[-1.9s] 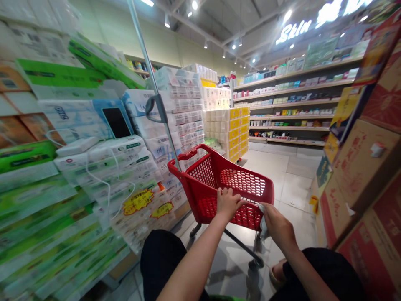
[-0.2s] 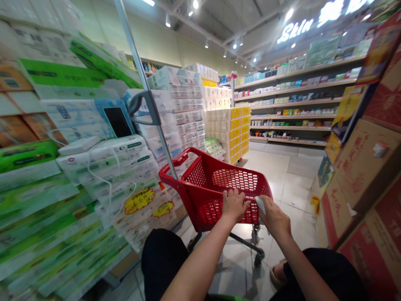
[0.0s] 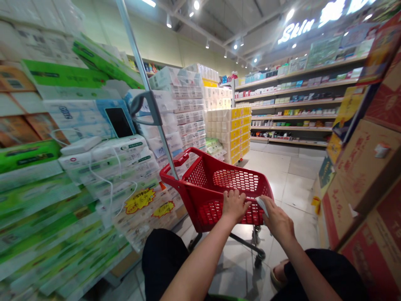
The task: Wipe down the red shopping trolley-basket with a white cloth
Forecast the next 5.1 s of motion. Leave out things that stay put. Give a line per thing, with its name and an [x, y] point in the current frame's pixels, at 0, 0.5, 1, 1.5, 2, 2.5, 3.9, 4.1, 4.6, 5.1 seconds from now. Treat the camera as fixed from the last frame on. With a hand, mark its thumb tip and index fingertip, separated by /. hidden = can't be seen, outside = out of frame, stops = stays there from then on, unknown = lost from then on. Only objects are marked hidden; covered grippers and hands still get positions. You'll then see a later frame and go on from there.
red shopping trolley: [217, 192] [218, 192] [220, 193] [220, 193] [220, 194] [219, 193] [225, 193] stops
white cloth: [262, 207] [247, 206] [272, 208] [272, 208] [273, 208] [250, 205] [260, 200] [272, 205] [249, 202] [237, 201]
left hand: [251, 202]/[244, 198] [245, 202]/[243, 198] [251, 205]/[246, 197] [251, 205]/[246, 198] [250, 206]/[246, 199] [243, 201]/[244, 195] [235, 199]/[231, 193] [235, 199]/[232, 193] [232, 199]/[229, 193] [232, 195]/[230, 194]
right hand: [266, 212]/[258, 198] [249, 208]/[245, 195] [274, 212]/[268, 197] [273, 213]/[270, 197] [275, 212]/[272, 199] [247, 210]/[245, 195] [265, 206]/[259, 191] [271, 201]/[270, 190] [256, 210]/[248, 193] [240, 209]/[238, 190]

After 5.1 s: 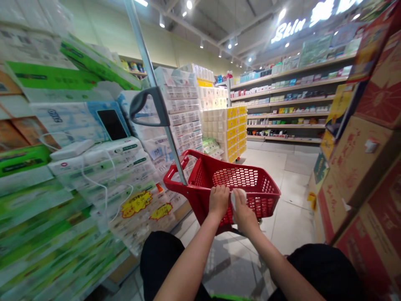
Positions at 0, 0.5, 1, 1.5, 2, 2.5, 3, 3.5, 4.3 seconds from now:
red shopping trolley: [222, 191] [223, 192] [224, 193] [223, 192] [224, 192] [225, 191] [228, 191] stops
white cloth: [234, 200] [273, 201] [236, 203] [249, 203] [259, 202] [241, 200] [246, 197] [230, 196] [243, 196]
left hand: [229, 195]/[228, 193] [232, 199]/[229, 193] [230, 196]/[229, 194] [233, 198]/[229, 194] [231, 200]/[231, 194] [217, 192]/[212, 191] [221, 192]/[216, 191] [225, 190]/[221, 189] [225, 192]/[220, 190]
right hand: [238, 208]/[236, 189] [273, 204]/[271, 189] [241, 213]/[234, 193] [250, 206]/[247, 190] [262, 207]/[258, 190] [241, 204]/[241, 187] [251, 203]/[245, 187] [234, 202]/[227, 185] [248, 201]/[241, 185]

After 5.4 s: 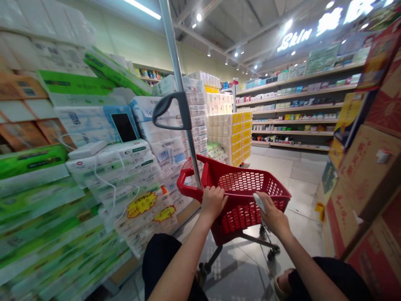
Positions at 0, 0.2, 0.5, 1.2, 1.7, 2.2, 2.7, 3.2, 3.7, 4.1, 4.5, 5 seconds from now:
red shopping trolley: [234, 196] [235, 195] [230, 195] [222, 196] [220, 195] [221, 195] [220, 189] [220, 190] [225, 190] [227, 186] stops
white cloth: [259, 203] [272, 204] [252, 207] [272, 213] [236, 209] [268, 214] [247, 228] [261, 219] [247, 227] [257, 216] [260, 213] [241, 219]
left hand: [227, 196]/[223, 196] [227, 195]/[226, 194] [235, 205]/[240, 194] [229, 209]/[230, 198] [226, 209]/[227, 198] [226, 208]/[227, 197] [221, 200]/[221, 198] [227, 208]/[225, 209] [231, 207]/[230, 206] [231, 202]/[229, 203] [244, 214]/[237, 203] [239, 218]/[238, 208]
right hand: [262, 207]/[256, 192] [273, 205]/[270, 192] [253, 211]/[252, 195] [272, 216]/[271, 203] [240, 217]/[235, 197] [267, 216]/[266, 204] [251, 235]/[244, 214] [261, 213]/[255, 205] [246, 223]/[241, 219] [258, 211]/[252, 207] [259, 205]/[255, 202] [239, 217]/[235, 212]

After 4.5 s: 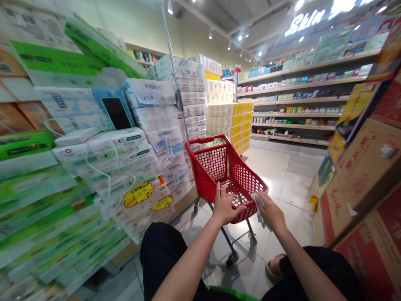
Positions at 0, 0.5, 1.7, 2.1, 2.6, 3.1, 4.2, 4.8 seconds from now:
white cloth: [258, 205] [238, 210] [262, 204] [248, 205] [248, 202] [245, 201] [240, 208] [243, 210]
left hand: [242, 206]/[235, 195] [237, 209]/[236, 200] [237, 206]/[228, 197] [222, 205]/[216, 196] [223, 203]/[216, 197] [226, 201]/[220, 197] [224, 201]/[218, 199] [237, 203]/[234, 203]
right hand: [257, 197]/[253, 194] [236, 208]/[233, 204] [261, 196]/[258, 195] [246, 201]/[243, 200] [246, 198]/[244, 198] [242, 197]/[241, 198] [243, 207]/[236, 197] [243, 207]/[238, 201]

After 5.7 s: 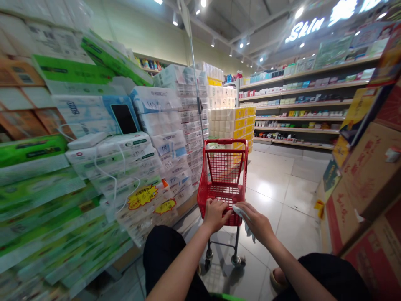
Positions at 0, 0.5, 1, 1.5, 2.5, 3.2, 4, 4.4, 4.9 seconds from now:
red shopping trolley: [223, 184] [226, 185] [229, 184] [235, 184] [237, 184] [236, 184] [235, 186] [236, 186] [233, 185]
white cloth: [242, 216] [246, 194] [240, 202] [239, 206] [228, 205] [237, 200] [254, 186] [256, 184] [226, 208]
left hand: [232, 211]/[228, 212] [233, 214]/[228, 213] [225, 203]/[221, 210] [225, 203]/[220, 207] [231, 212]/[224, 209] [229, 211]/[223, 212] [226, 214]/[220, 216] [228, 213]/[222, 215] [227, 213]/[222, 212]
right hand: [243, 211]/[236, 205] [246, 189]/[242, 187] [240, 198]/[237, 195] [239, 203]/[235, 198] [238, 214]/[225, 202] [249, 211]/[233, 196] [260, 190]/[250, 178] [261, 188]/[252, 177] [236, 217]/[223, 205]

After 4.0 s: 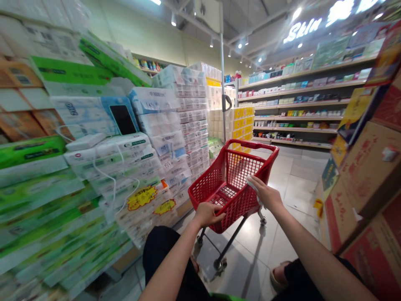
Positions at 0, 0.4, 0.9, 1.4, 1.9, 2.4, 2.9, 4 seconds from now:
red shopping trolley: [234, 186] [234, 186] [231, 185] [230, 184] [231, 185] [232, 185] [232, 186] [244, 187]
white cloth: [253, 186] [254, 184] [224, 208] [242, 207] [255, 190] [238, 195] [252, 185] [252, 199]
left hand: [225, 214]/[219, 216] [227, 213]/[221, 215] [225, 213]/[220, 212] [229, 211]/[223, 212] [220, 215]/[215, 215] [227, 204]/[224, 200] [226, 206]/[221, 201] [234, 210]/[227, 204]
right hand: [258, 190]/[248, 178] [259, 188]/[250, 176] [234, 217]/[221, 205] [247, 210]/[238, 198] [257, 192]/[251, 181] [241, 200]/[233, 188] [255, 185]/[248, 176] [255, 199]/[248, 187]

